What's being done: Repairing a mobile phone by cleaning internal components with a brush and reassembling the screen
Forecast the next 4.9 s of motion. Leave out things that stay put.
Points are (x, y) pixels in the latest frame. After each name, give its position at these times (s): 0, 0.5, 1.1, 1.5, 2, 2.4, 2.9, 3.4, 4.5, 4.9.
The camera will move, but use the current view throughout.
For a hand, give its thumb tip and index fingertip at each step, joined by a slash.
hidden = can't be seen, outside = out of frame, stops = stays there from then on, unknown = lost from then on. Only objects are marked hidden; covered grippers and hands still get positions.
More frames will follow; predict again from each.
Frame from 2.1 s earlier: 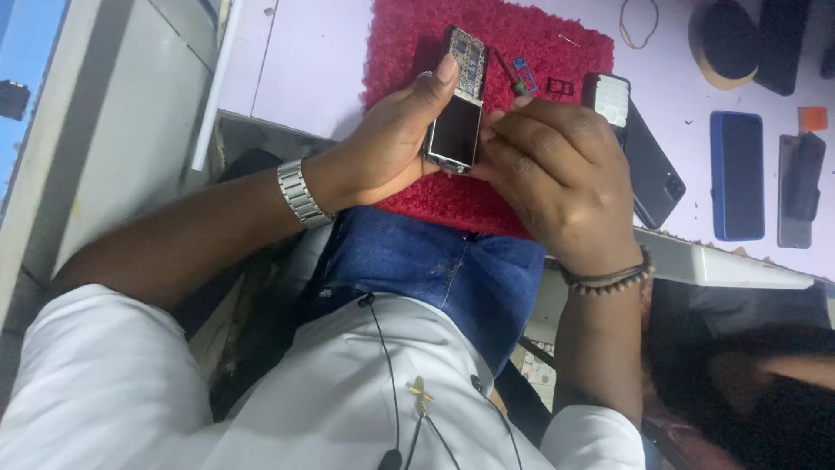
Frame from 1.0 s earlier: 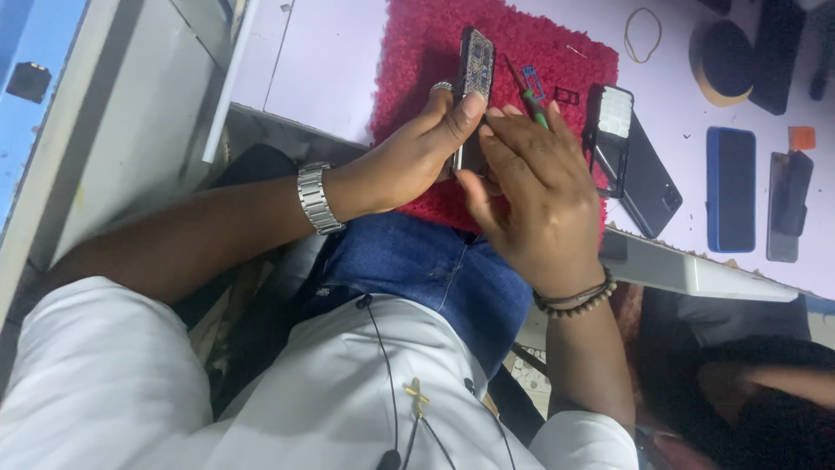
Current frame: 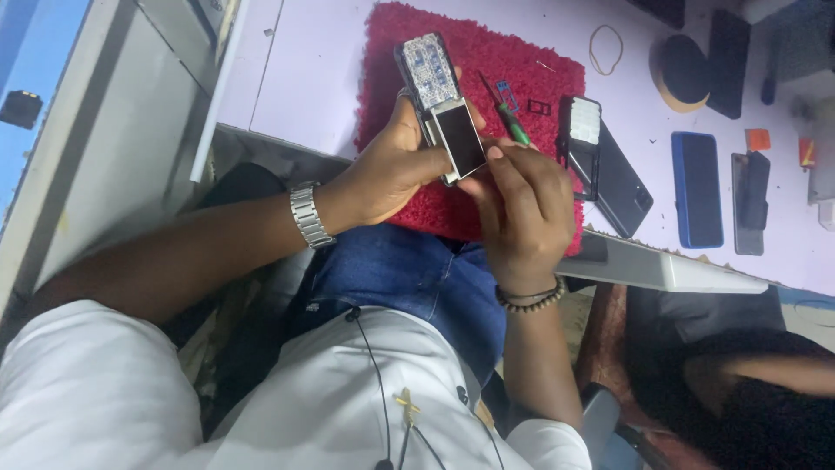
opened keypad phone with attached screen: (440, 107) (444, 114) (443, 112) (444, 115) (440, 112) (443, 115) (442, 115) (439, 116) (453, 124) (457, 134)
left hand: (463, 160)/(452, 110) (479, 163)/(455, 123) (478, 159)/(453, 139) (469, 152)/(449, 138) (475, 154)/(452, 122) (481, 156)/(456, 123) (473, 154)/(447, 135) (464, 158)/(444, 135) (472, 143)/(475, 115) (464, 148)/(501, 121)
right hand: (462, 172)/(491, 150) (476, 163)/(470, 149) (468, 159)/(469, 143) (497, 154)/(480, 135) (485, 169)/(493, 144) (476, 160)/(484, 135) (481, 154)/(477, 140) (483, 150)/(475, 137) (480, 165)/(514, 135) (489, 183)/(530, 150)

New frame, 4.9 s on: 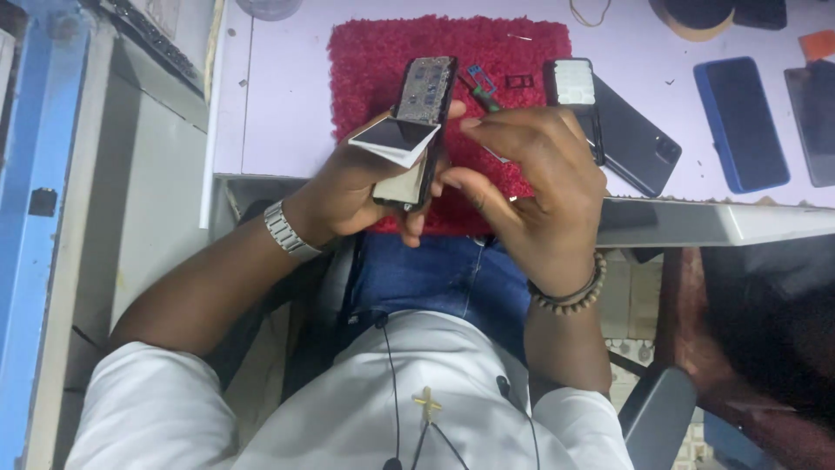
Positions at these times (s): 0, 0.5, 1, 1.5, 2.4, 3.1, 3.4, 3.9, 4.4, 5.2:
opened keypad phone with attached screen: (414, 132) (422, 147) (429, 151) (428, 153) (435, 172) (422, 164) (421, 163) (421, 167) stops
left hand: (411, 145)/(464, 107) (411, 178)/(454, 147) (447, 184)/(450, 141) (450, 181)/(436, 160) (426, 151)/(445, 99) (419, 137)/(430, 130) (419, 132)/(418, 141) (417, 136)/(419, 144) (432, 143)/(426, 151) (426, 143)/(417, 152)
right hand: (440, 174)/(470, 132) (429, 179)/(446, 142) (450, 177)/(441, 158) (457, 159)/(460, 152) (468, 142)/(494, 93) (437, 174)/(453, 152) (434, 179)/(452, 150) (434, 180)/(446, 157) (468, 154)/(484, 131) (434, 189)/(454, 155)

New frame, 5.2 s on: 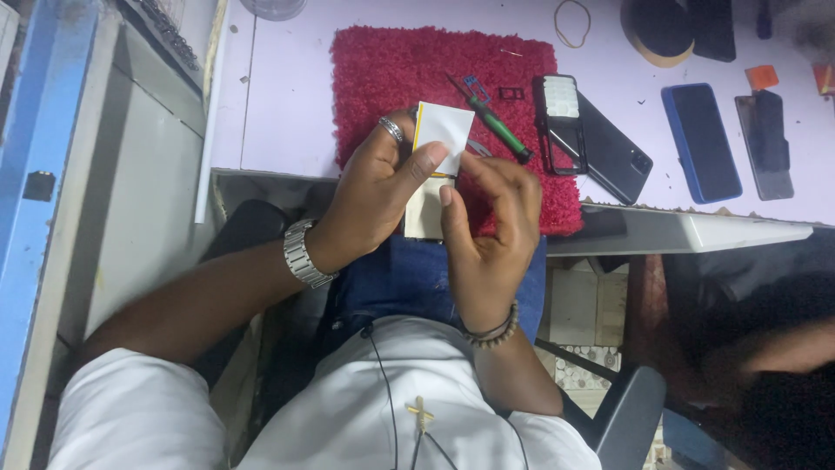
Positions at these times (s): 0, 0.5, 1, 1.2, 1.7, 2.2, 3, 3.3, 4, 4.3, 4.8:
left hand: (440, 143)/(429, 153) (444, 146)/(434, 151) (445, 146)/(435, 151) (442, 151)/(435, 157) (444, 154)/(433, 159) (456, 165)/(431, 171) (466, 174)/(440, 164) (459, 166)/(447, 141) (423, 140)/(440, 157) (421, 124)/(447, 142) (444, 149)/(455, 129)
right hand: (445, 188)/(466, 156) (449, 184)/(486, 158) (453, 156)/(511, 136) (454, 160)/(510, 148) (466, 160)/(530, 162) (472, 146)/(488, 142) (471, 149)/(483, 132) (485, 149)/(480, 125) (476, 163)/(478, 155) (459, 165)/(475, 157) (482, 170)/(484, 159)

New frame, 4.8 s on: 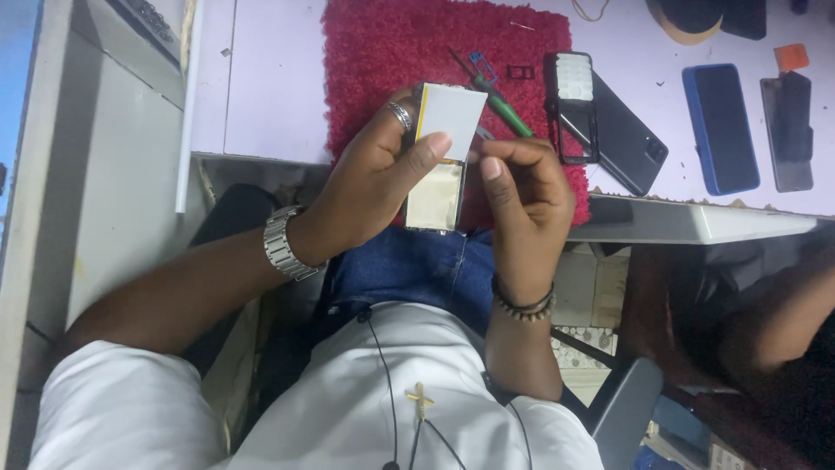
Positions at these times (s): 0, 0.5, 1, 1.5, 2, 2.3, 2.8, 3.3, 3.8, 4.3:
opened keypad phone with attached screen: (442, 157) (447, 162) (452, 164) (459, 171) (467, 193) (469, 212) (445, 169) stops
small silver scalpel blade: (485, 133) (485, 133) (485, 133) (485, 133) (485, 133) (485, 133) (485, 133) (482, 157) (479, 179) (476, 173)
left hand: (447, 136)/(460, 113) (452, 153)/(465, 132) (458, 168)/(446, 174) (453, 185)/(472, 132) (468, 208)/(475, 153) (461, 211)/(486, 179) (441, 176)/(449, 113) (454, 174)/(465, 118) (442, 173)/(472, 119) (435, 174)/(473, 121)
right hand: (489, 159)/(491, 146) (466, 174)/(485, 157) (492, 183)/(496, 173) (485, 215)/(490, 224) (496, 238)/(503, 241) (493, 255)/(502, 262) (480, 216)/(485, 217) (511, 130)/(512, 132) (497, 176)/(496, 185) (495, 171)/(497, 180)

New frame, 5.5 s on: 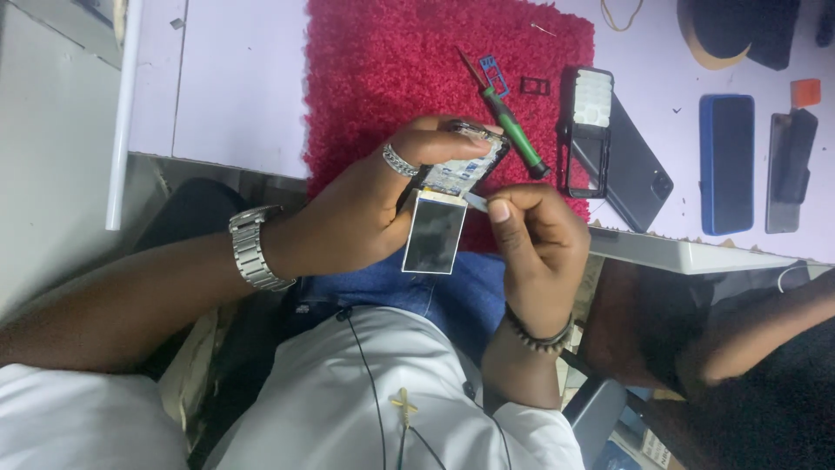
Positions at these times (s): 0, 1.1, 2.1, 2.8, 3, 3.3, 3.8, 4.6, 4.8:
left hand: (456, 207)/(481, 149) (452, 207)/(482, 137) (452, 206)/(477, 149) (456, 214)/(480, 147) (457, 209)/(482, 144) (460, 214)/(481, 143) (421, 200)/(478, 169) (436, 198)/(483, 178) (441, 201)/(485, 172)
right hand: (497, 203)/(496, 210) (486, 218)/(485, 203) (498, 210)/(488, 213) (499, 212)/(491, 209) (486, 211)/(488, 207) (486, 210)/(486, 201) (499, 206)/(490, 216) (464, 201)/(478, 206) (464, 202)/(473, 209)

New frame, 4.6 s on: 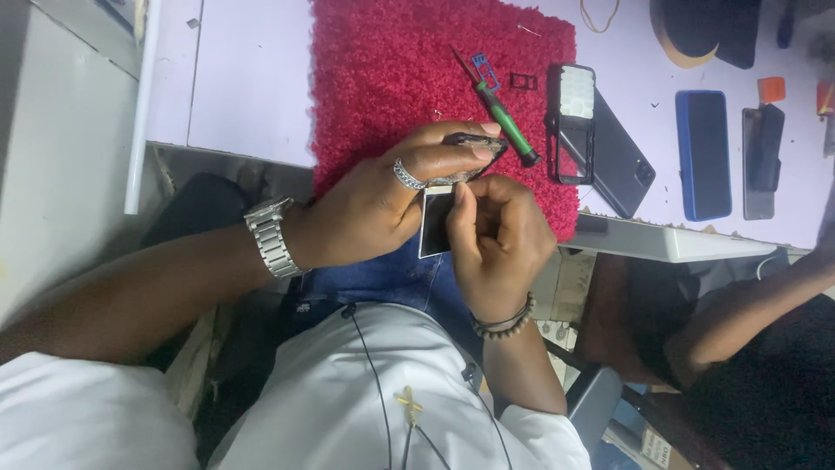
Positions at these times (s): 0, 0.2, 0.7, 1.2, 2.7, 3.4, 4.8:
opened keypad phone with attached screen: (449, 185) (448, 185) (452, 184) (444, 148) (465, 173) (465, 155) (397, 166)
left hand: (436, 187)/(481, 161) (441, 190)/(482, 155) (433, 182)/(482, 145) (453, 167)/(451, 157) (425, 187)/(473, 122) (411, 187)/(460, 136) (398, 159)/(408, 152)
right hand: (463, 188)/(475, 193) (462, 189)/(471, 196) (476, 215)/(481, 212) (528, 176)/(526, 151) (479, 206)/(509, 168) (475, 206)/(472, 187) unknown

